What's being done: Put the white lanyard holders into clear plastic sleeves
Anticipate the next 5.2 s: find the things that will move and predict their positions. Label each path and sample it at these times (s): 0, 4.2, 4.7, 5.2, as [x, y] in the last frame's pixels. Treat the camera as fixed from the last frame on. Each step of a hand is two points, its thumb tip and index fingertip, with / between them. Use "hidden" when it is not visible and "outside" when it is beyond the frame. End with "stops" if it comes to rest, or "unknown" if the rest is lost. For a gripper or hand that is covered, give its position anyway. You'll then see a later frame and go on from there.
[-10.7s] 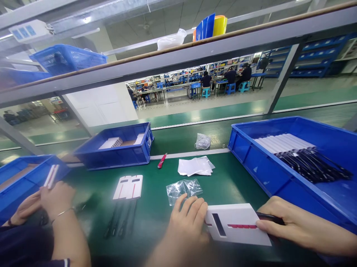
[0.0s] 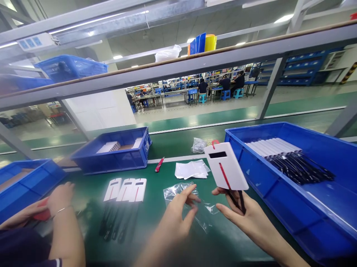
white holder with red stripe and black lanyard: [225, 168] hidden hidden [229, 222]
clear plastic sleeve: [204, 214] [200, 224] [198, 221] hidden
left hand: [195, 209]/[197, 186] [200, 225]/[198, 223] [203, 229]/[208, 209] [218, 237]/[215, 201]

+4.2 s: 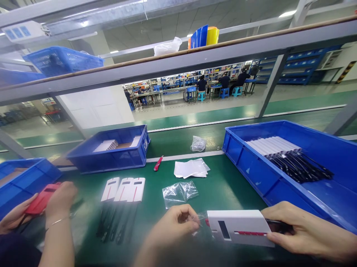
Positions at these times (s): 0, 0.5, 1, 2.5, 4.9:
white holder with red stripe and black lanyard: hidden hidden [231, 223] [231, 181] [197, 206]
left hand: [202, 226]/[199, 225] [204, 231]/[209, 210] [219, 239]/[217, 202] [241, 199]/[235, 188] [193, 206]/[192, 195]

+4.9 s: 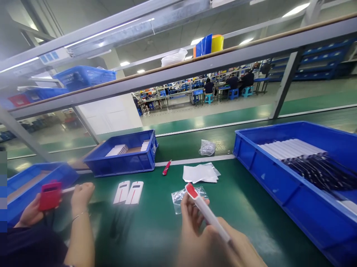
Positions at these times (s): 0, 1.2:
white holder with red stripe and black lanyard: [208, 213] [236, 210]
clear plastic sleeve: [189, 199] [201, 203]
left hand: [203, 212]/[202, 200] [192, 197]/[190, 198]
right hand: [210, 235]/[204, 231] [255, 226]/[260, 243]

